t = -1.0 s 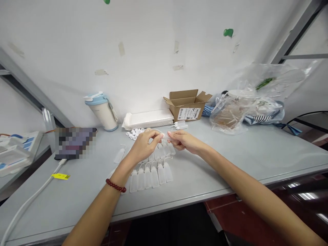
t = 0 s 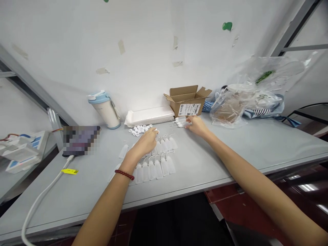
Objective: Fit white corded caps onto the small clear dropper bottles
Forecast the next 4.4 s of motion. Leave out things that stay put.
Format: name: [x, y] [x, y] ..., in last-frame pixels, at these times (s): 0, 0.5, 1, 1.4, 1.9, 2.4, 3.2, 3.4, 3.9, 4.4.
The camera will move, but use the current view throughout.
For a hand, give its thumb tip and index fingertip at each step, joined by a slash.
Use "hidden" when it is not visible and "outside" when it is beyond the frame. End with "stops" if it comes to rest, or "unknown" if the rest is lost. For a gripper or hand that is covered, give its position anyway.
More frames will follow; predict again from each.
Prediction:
small clear dropper bottle: [173, 143] [173, 143] [173, 143] [173, 144] [175, 139] [169, 134] [169, 132] [169, 131] [171, 129] [172, 126]
white corded cap: [157, 132] [158, 133] [162, 131] [160, 131] [164, 129] [163, 128] [163, 126] [163, 127] [164, 126] [165, 125]
left hand: [152, 138]/[159, 134] [150, 135]/[160, 132] [157, 134]/[162, 134] [159, 131]/[162, 129] [165, 131]/[166, 130] [166, 126]/[166, 130] [166, 126]/[166, 129] [165, 127]/[166, 126] [166, 125]/[166, 124] [165, 121]/[165, 128]
right hand: [187, 127]/[186, 122] [178, 137]/[181, 139] [172, 141]/[182, 144] [172, 141]/[182, 144] [173, 140]/[182, 141] [168, 136]/[175, 137] [166, 134]/[173, 136] [166, 134]/[173, 136] [168, 131]/[173, 129] [170, 129]/[174, 126]

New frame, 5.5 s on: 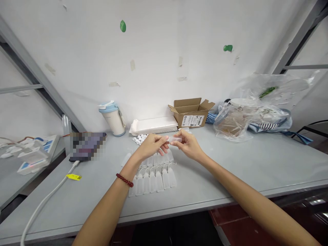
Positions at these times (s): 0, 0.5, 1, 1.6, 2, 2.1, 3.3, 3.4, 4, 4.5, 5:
small clear dropper bottle: [175, 140] [176, 140] [176, 142] [177, 140] [176, 139] [181, 136] [190, 139] stops
white corded cap: [168, 139] [169, 140] [170, 142] [172, 140] [171, 140] [176, 136] [184, 140] stops
left hand: [172, 139]/[169, 148] [171, 138]/[170, 148] [173, 140]/[167, 150] [173, 139]/[172, 148] [169, 142]/[168, 149] [165, 140]/[165, 146] [158, 146]/[161, 145] [159, 146]/[161, 144] [162, 146]/[162, 147] [160, 146]/[162, 146] [157, 146]/[163, 146]
right hand: [170, 143]/[176, 140] [171, 142]/[177, 139] [171, 143]/[176, 142] [174, 137]/[175, 139] [174, 136]/[173, 139] [176, 134]/[176, 137] [189, 140]/[188, 137] [189, 141]/[187, 138] [172, 150]/[173, 150] [170, 154]/[176, 155] [171, 156]/[180, 159]

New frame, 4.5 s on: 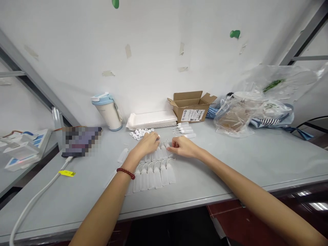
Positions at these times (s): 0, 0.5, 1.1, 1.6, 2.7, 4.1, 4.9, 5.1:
small clear dropper bottle: [169, 152] [170, 150] [176, 129] [173, 130] stops
white corded cap: [158, 137] [158, 136] [162, 126] [166, 130] stops
left hand: [158, 140]/[160, 141] [155, 140]/[161, 140] [164, 132]/[166, 125] [167, 130]/[165, 129] [166, 125]/[163, 130] [168, 134]/[166, 133] [169, 131]/[167, 131] [168, 127]/[167, 136]
right hand: [168, 149]/[175, 150] [170, 150]/[179, 153] [174, 133]/[178, 133] [173, 133]/[176, 132] [171, 137]/[172, 134] [172, 137]/[175, 136] [174, 134]/[176, 135] [175, 133]/[176, 133]

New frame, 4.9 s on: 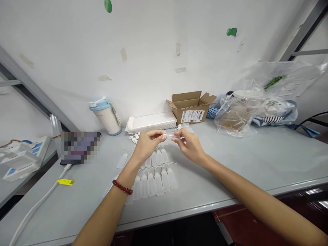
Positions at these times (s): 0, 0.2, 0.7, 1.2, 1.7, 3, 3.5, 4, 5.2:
small clear dropper bottle: [171, 136] [171, 135] [170, 135] [173, 137] [174, 136] [189, 140] [192, 139] [190, 139] [192, 142]
white corded cap: [165, 135] [164, 135] [164, 135] [167, 137] [168, 137] [184, 142] [186, 140] [185, 138] hidden
white corded cap: hidden hidden hidden hidden hidden hidden hidden [150, 145] [161, 141]
left hand: [169, 135]/[167, 134] [167, 130]/[167, 139] [166, 131]/[165, 142] [171, 136]/[169, 140] [170, 135]/[167, 145] [146, 142]/[152, 144] unknown
right hand: [174, 137]/[176, 138] [175, 136]/[176, 136] [176, 136]/[175, 137] [174, 136]/[173, 135] [173, 137]/[171, 134] [188, 142]/[190, 142] [193, 142]/[194, 139] [190, 142]/[191, 136] [168, 154]/[168, 154]

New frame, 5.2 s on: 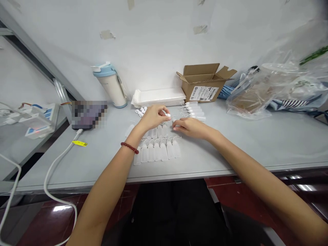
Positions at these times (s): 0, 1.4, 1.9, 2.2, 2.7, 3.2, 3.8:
small clear dropper bottle: [173, 126] [180, 115] [181, 114] [180, 113] [184, 112] [182, 114] [182, 111]
white corded cap: [168, 115] [174, 113] [175, 113] [175, 112] [178, 112] [176, 114] [177, 110]
left hand: [171, 119]/[170, 117] [178, 112]/[177, 116] [179, 115]/[177, 118] [179, 109]/[176, 119] [180, 115]/[180, 118] [179, 110]/[177, 120] [180, 111]/[179, 115]
right hand: [174, 129]/[173, 129] [182, 112]/[183, 113] [183, 110]/[184, 113] [182, 108]/[186, 112] [185, 107]/[188, 111] [182, 107]/[185, 112] [184, 107]/[188, 117]

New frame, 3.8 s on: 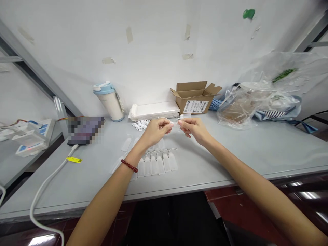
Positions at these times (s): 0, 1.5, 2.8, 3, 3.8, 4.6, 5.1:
small clear dropper bottle: [176, 125] [193, 133] [194, 135] [194, 135] hidden hidden hidden
white corded cap: [171, 124] [187, 132] [188, 134] [188, 134] hidden hidden hidden
small clear dropper bottle: [162, 144] [162, 144] [164, 143] [167, 142] [171, 126] [173, 128] [173, 126]
white corded cap: hidden hidden [156, 131] [157, 130] [163, 128] [167, 127] [167, 127]
left hand: [175, 125]/[174, 128] [143, 133]/[149, 131] [150, 129]/[152, 134] unknown
right hand: [178, 122]/[183, 130] [192, 134]/[194, 129] [173, 143]/[162, 145] [176, 143]/[163, 144] [170, 133]/[170, 130] [172, 130]/[172, 131] [173, 128]/[175, 130]

